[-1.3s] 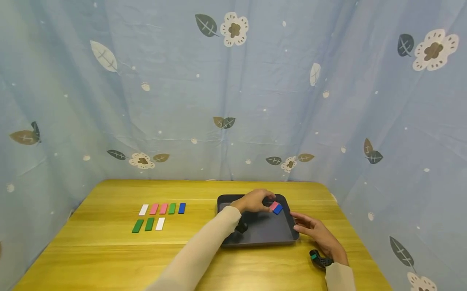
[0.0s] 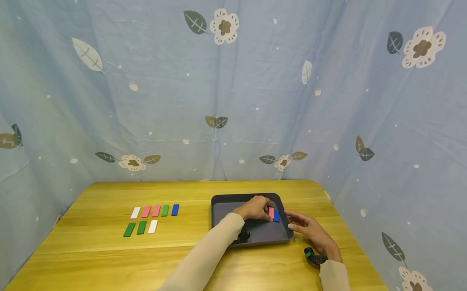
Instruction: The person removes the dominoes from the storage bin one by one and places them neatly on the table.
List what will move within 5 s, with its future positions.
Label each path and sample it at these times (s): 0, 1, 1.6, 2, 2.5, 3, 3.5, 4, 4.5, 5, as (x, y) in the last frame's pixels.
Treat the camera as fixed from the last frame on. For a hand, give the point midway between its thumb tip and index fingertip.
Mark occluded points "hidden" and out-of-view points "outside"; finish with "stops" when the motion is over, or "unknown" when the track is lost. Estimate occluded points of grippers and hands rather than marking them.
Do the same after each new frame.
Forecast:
pink domino: (271, 213) (265, 208) (255, 203) (250, 200) (237, 200) (222, 199) (206, 203) (192, 209) (179, 216) (171, 221)
left hand: (271, 214) (263, 210) (253, 205) (248, 203) (235, 202) (221, 201) (205, 205) (191, 211) (178, 217) (169, 223)

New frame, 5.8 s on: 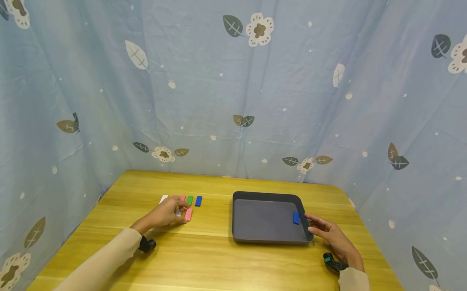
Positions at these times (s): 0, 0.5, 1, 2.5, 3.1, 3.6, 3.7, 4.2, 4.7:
left hand: (186, 216) (186, 215) (200, 206) (273, 203) (288, 207) (295, 216) (296, 218) (299, 221) (299, 221)

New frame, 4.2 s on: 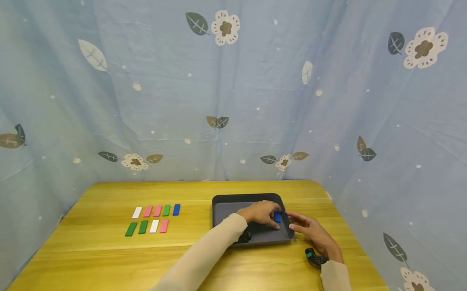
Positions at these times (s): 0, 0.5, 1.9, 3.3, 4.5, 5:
blue domino: (278, 217) (278, 218) (273, 213) (246, 199) (207, 202) (193, 208)
left hand: (279, 220) (279, 220) (272, 214) (245, 201) (204, 204) (191, 210)

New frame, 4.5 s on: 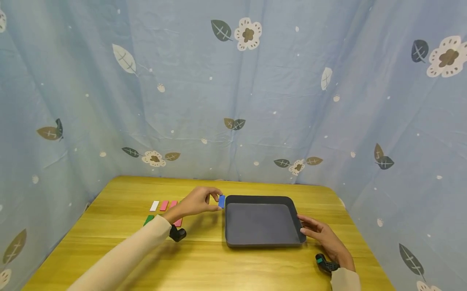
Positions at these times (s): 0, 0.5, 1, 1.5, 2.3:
blue domino: (222, 201) (209, 206) (199, 213) (191, 218) (187, 219)
left hand: (220, 203) (207, 208) (196, 214) (189, 219) (185, 221)

